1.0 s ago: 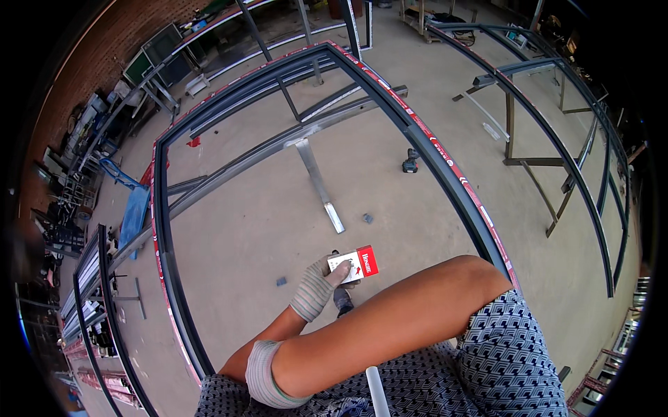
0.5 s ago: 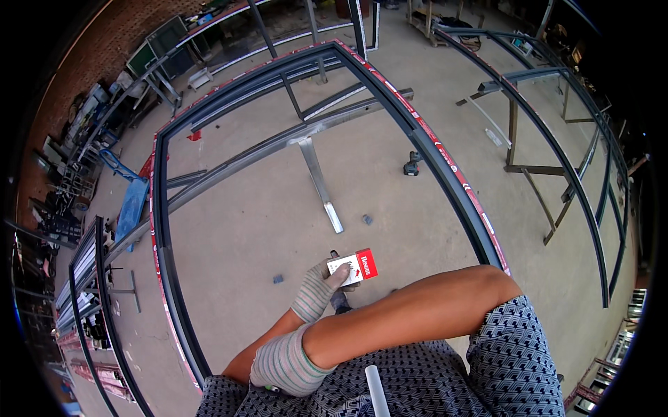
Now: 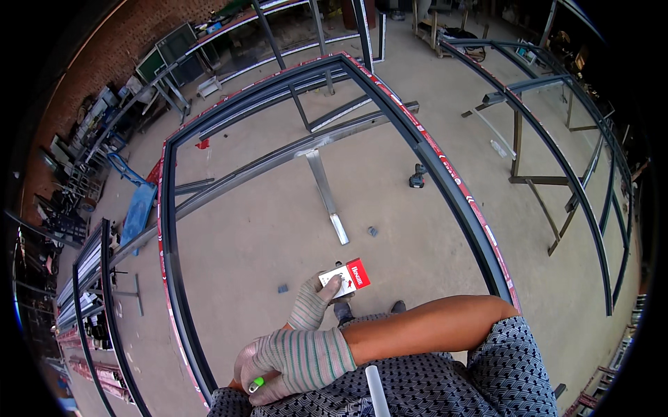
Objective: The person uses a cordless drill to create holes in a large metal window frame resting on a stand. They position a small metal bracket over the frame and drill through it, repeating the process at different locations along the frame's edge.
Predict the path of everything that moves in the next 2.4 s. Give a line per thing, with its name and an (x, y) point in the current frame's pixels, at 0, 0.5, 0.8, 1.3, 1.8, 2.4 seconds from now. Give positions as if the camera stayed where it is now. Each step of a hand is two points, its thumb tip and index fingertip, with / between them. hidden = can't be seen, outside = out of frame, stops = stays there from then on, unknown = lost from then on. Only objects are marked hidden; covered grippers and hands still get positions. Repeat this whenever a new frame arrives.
red and white cigarette pack: (344, 279) (313, 291) (317, 293) hidden hidden hidden
green lighter: (256, 385) (369, 268) (356, 289) hidden hidden (379, 287)
left hand: (335, 275)/(341, 275) (298, 292)/(314, 282) (305, 300)/(317, 285) (276, 380)/(282, 350) (261, 372)/(262, 358) (290, 376)/(289, 365)
right hand: (259, 401)/(250, 388) (354, 273)/(353, 262) (329, 302)/(334, 274) outside/(230, 398) outside/(222, 400) (381, 282)/(372, 285)

